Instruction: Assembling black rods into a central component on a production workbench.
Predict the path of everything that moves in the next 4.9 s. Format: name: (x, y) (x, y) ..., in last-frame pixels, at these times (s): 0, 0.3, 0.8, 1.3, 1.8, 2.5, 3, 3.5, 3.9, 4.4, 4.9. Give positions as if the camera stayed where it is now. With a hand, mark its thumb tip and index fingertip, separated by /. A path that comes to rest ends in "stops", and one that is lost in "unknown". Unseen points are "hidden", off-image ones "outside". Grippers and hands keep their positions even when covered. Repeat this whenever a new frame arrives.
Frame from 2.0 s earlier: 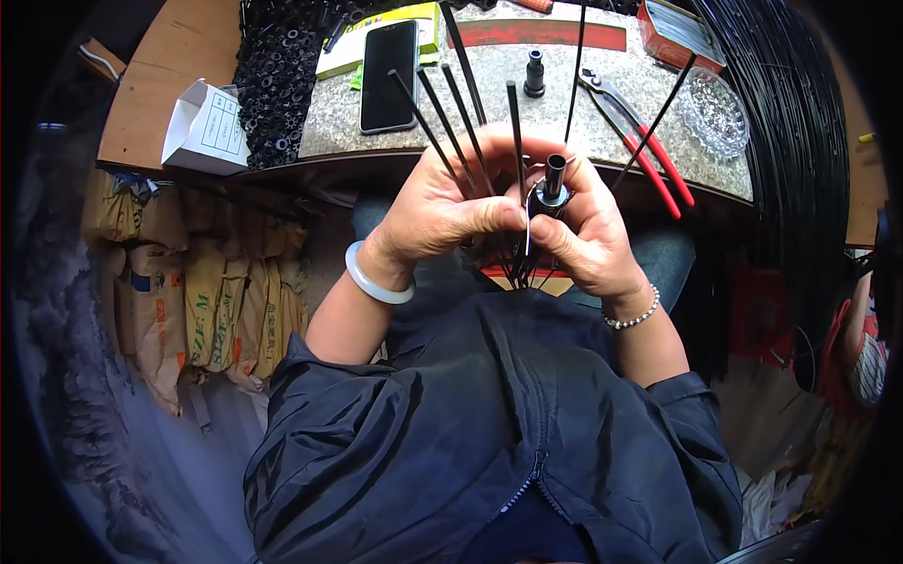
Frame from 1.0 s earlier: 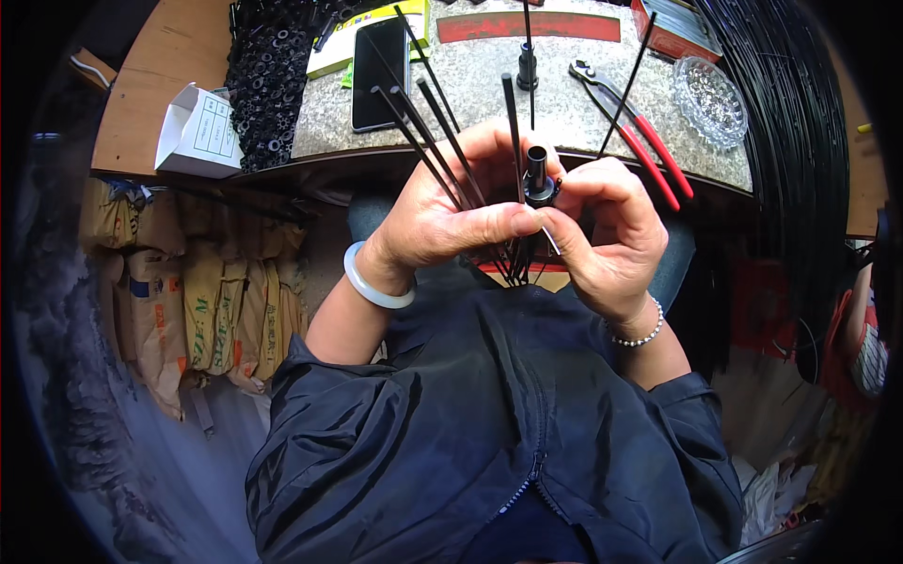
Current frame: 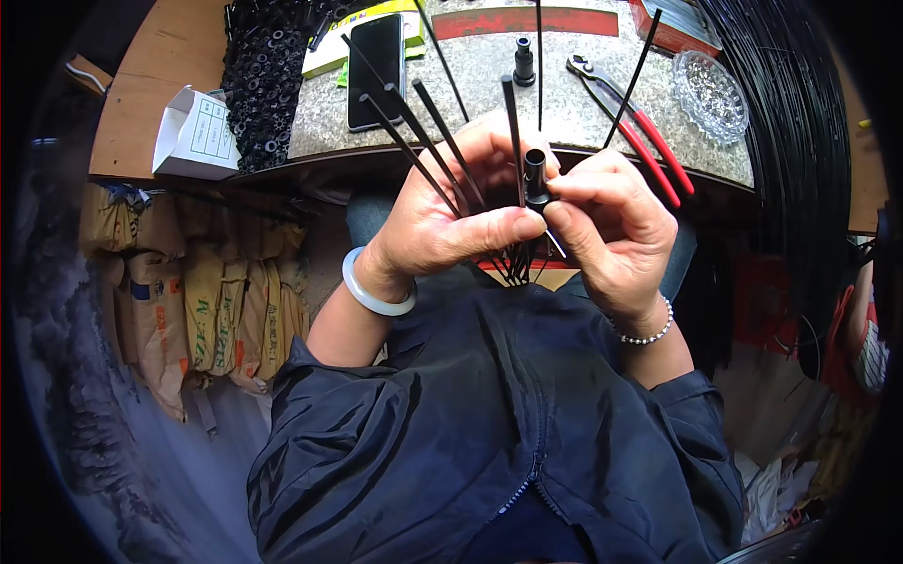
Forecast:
black rod bundle with wired central hub: (529, 192) (529, 183) (524, 183) (520, 179) (518, 176) (517, 174) (513, 175) (508, 176) (507, 173) (515, 174) (513, 164)
left hand: (537, 229)/(544, 168) (540, 220)/(544, 162) (545, 212)/(540, 161) (545, 203)/(536, 157) (553, 215)/(533, 153) (539, 193)/(541, 148) (537, 188)/(533, 148) (539, 186)/(527, 151) (540, 195)/(529, 138) (553, 211)/(508, 102) (544, 204)/(514, 102)
right hand: (546, 210)/(559, 184) (570, 219)/(581, 197) (561, 226)/(573, 208) (555, 221)/(570, 206) (552, 220)/(559, 202) (558, 210)/(565, 198) (548, 204)/(558, 194) (543, 197)/(558, 185) (533, 207)/(538, 178) (567, 195)/(612, 140) (531, 202)/(554, 144)

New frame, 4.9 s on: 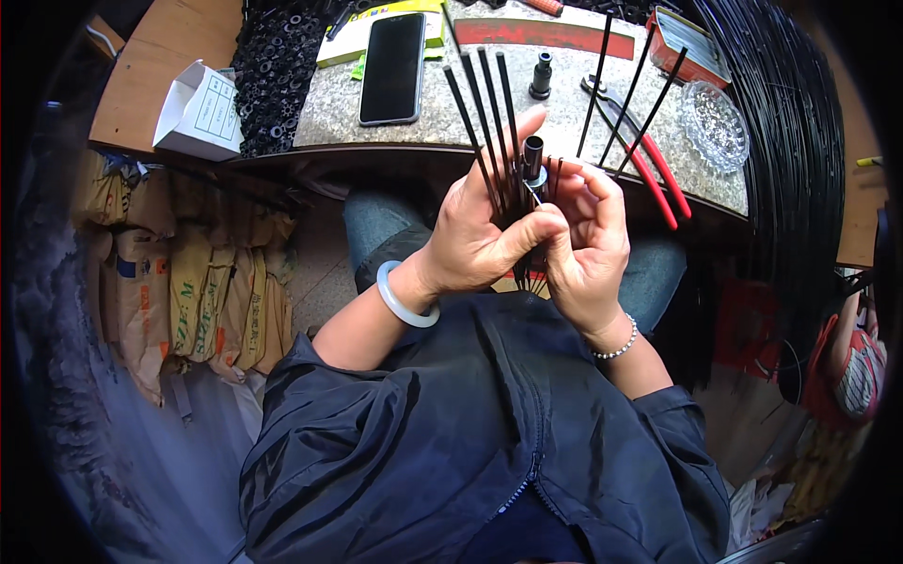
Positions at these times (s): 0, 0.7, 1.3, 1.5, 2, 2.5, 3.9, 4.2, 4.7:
black rod bundle with wired central hub: (528, 176) (482, 155) (478, 152) (476, 149) (470, 141) (478, 139) (510, 163) (508, 155) (504, 159)
black plastic runner sleeve: (542, 76) (542, 76) (542, 76) (542, 76) (609, 160) (601, 171) (531, 148) (530, 140) (554, 106)
left hand: (556, 217)/(537, 116) (512, 177)/(498, 93) (507, 177)/(488, 91) (506, 171)/(485, 88) (496, 163)/(490, 98) (505, 160)/(499, 96) (546, 185)/(531, 104) (554, 168)/(533, 100) (544, 173)/(523, 106)
right hand: (541, 214)/(567, 161) outside (583, 75)/(595, 43) (520, 65)/(534, 34) (633, 97)/(611, 129) (606, 126)/(604, 134) (528, 118)/(524, 84) (524, 96)/(532, 73) (530, 135)/(513, 40)

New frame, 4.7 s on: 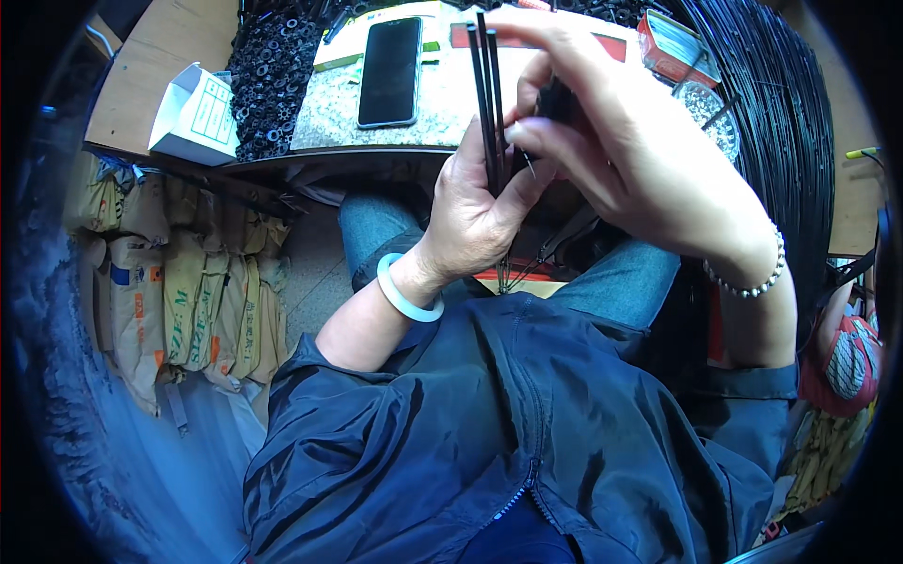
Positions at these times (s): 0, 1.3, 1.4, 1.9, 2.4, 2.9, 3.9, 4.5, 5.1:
black plastic runner sleeve: (556, 104) (489, 128) (490, 127) (489, 127) (481, 135) (481, 135) (473, 130) (466, 124) (474, 129)
left hand: (543, 171)/(522, 107) (528, 187)/(512, 129) (526, 190)/(510, 129) (528, 190)/(507, 124) (517, 191)/(493, 124) (516, 192)/(497, 130) unknown
right hand: (532, 134)/(515, 42) (524, 179)/(535, 166) (524, 177)/(535, 166) (526, 177)/(545, 166) (524, 176)/(540, 164) (526, 180)/(540, 164) (525, 182)/(536, 163) (515, 188)/(527, 147) (522, 191)/(526, 155)

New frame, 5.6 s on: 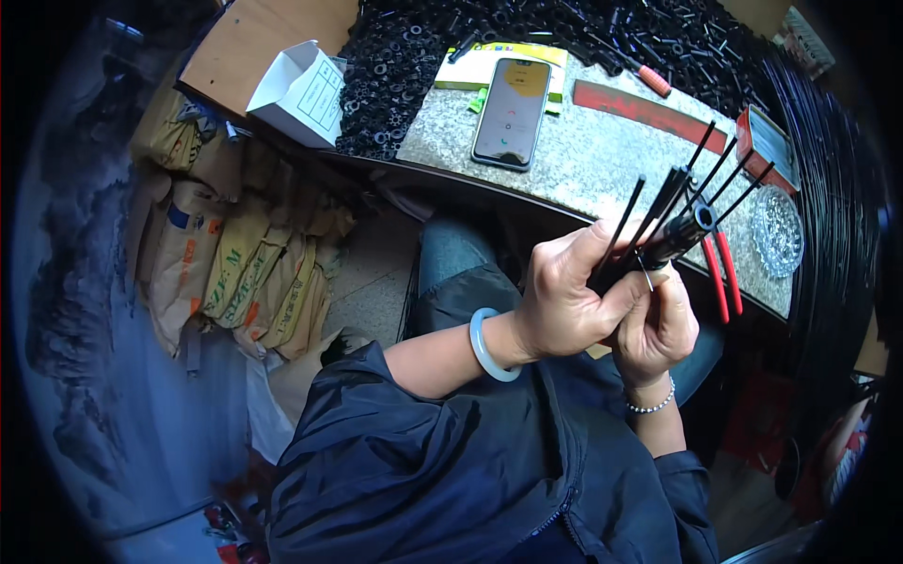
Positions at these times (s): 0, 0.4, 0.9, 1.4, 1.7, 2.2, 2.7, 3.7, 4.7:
black rod bundle with wired central hub: (642, 255) (634, 256) (659, 247) (659, 268) (657, 259) (650, 249) (635, 251) (620, 243) (616, 248)
black plastic runner sleeve: (677, 234) (675, 238) (693, 207) (690, 229) (687, 219) (676, 211) (657, 210) (631, 193) (619, 202)
left hand: (654, 277)/(643, 232) (648, 289)/(630, 224) (617, 322)/(558, 146) (635, 263)/(660, 205) (637, 273)/(660, 224) (635, 266)/(652, 227) (635, 271)/(648, 234) (623, 272)/(638, 223) (615, 274)/(627, 222)
right hand: (637, 281)/(647, 253) (640, 282)/(647, 259) (655, 261)/(639, 241) (649, 278)/(628, 224) (642, 268)/(622, 250) (650, 250)/(619, 236) (648, 283)/(634, 243) (615, 284)/(627, 250) (628, 277)/(637, 249)

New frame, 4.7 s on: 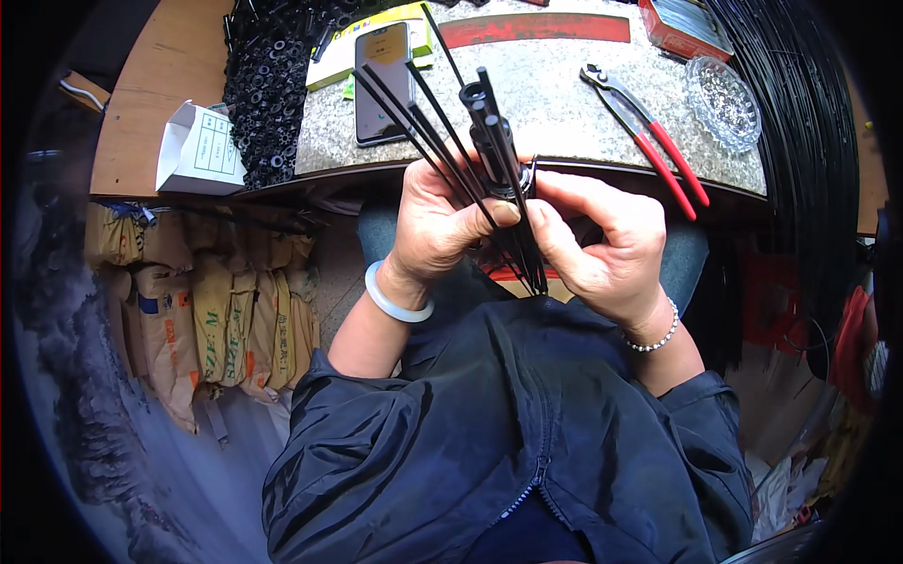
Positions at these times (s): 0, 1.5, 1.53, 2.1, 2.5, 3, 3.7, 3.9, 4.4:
black rod bundle with wired central hub: (505, 185) (519, 187) (518, 187) (518, 191) (508, 190) (512, 188) (506, 195) (501, 202) (489, 210)
black plastic runner sleeve: (490, 133) (509, 137) (509, 137) (512, 141) (492, 141) (501, 140) (487, 146) (482, 153) (472, 162)
left hand: (513, 215)/(508, 151) (505, 203)/(514, 145) (506, 203)/(514, 146) (544, 219)/(512, 135) (516, 217)/(508, 146) (521, 217)/(517, 144) (530, 232)/(514, 149) (543, 224)/(522, 155) (526, 209)/(507, 149)
right hand: (534, 212)/(533, 176) (544, 206)/(549, 178) (543, 207)/(549, 179) (538, 214)/(549, 190) (540, 214)/(543, 199) (532, 215)/(538, 203) (526, 214)/(534, 205) (522, 218)/(543, 184) (520, 232)/(542, 188)

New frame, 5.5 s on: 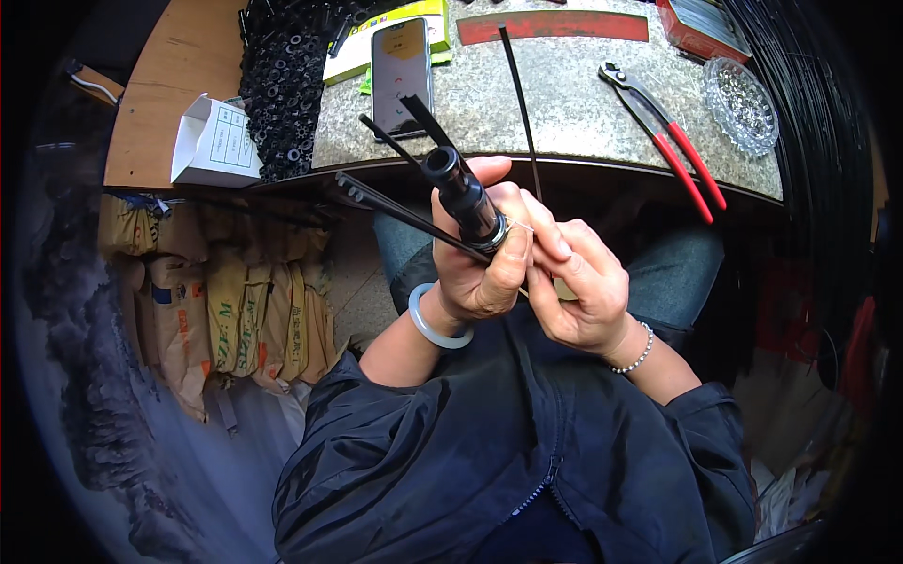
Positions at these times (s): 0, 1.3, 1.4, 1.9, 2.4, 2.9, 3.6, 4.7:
black rod bundle with wired central hub: (484, 235) (327, 246) (327, 247) (331, 242) (369, 239) (386, 240) (441, 240) (435, 258)
black plastic runner sleeve: (461, 193) (308, 236) (307, 234) (308, 233) (336, 234) (352, 230) (420, 212) (412, 245)
smartphone in blue case: (402, 79) (402, 79) (402, 80) (428, 52) (529, 63) (555, 70) (689, 553) (720, 526)
left hand: (530, 237)/(499, 140) (357, 226)/(346, 204) (360, 224)/(357, 208) (355, 207)/(359, 166) (418, 208)/(416, 173) (441, 207)/(441, 168) (499, 218)/(515, 181) (499, 247)/(504, 232)
right hand: (531, 262)/(532, 250) (442, 86)/(460, 73) (430, 76)/(453, 66) (471, 57)/(467, 57) (565, 78)/(542, 54) (618, 157)/(544, 83) (676, 506)/(736, 518) unknown

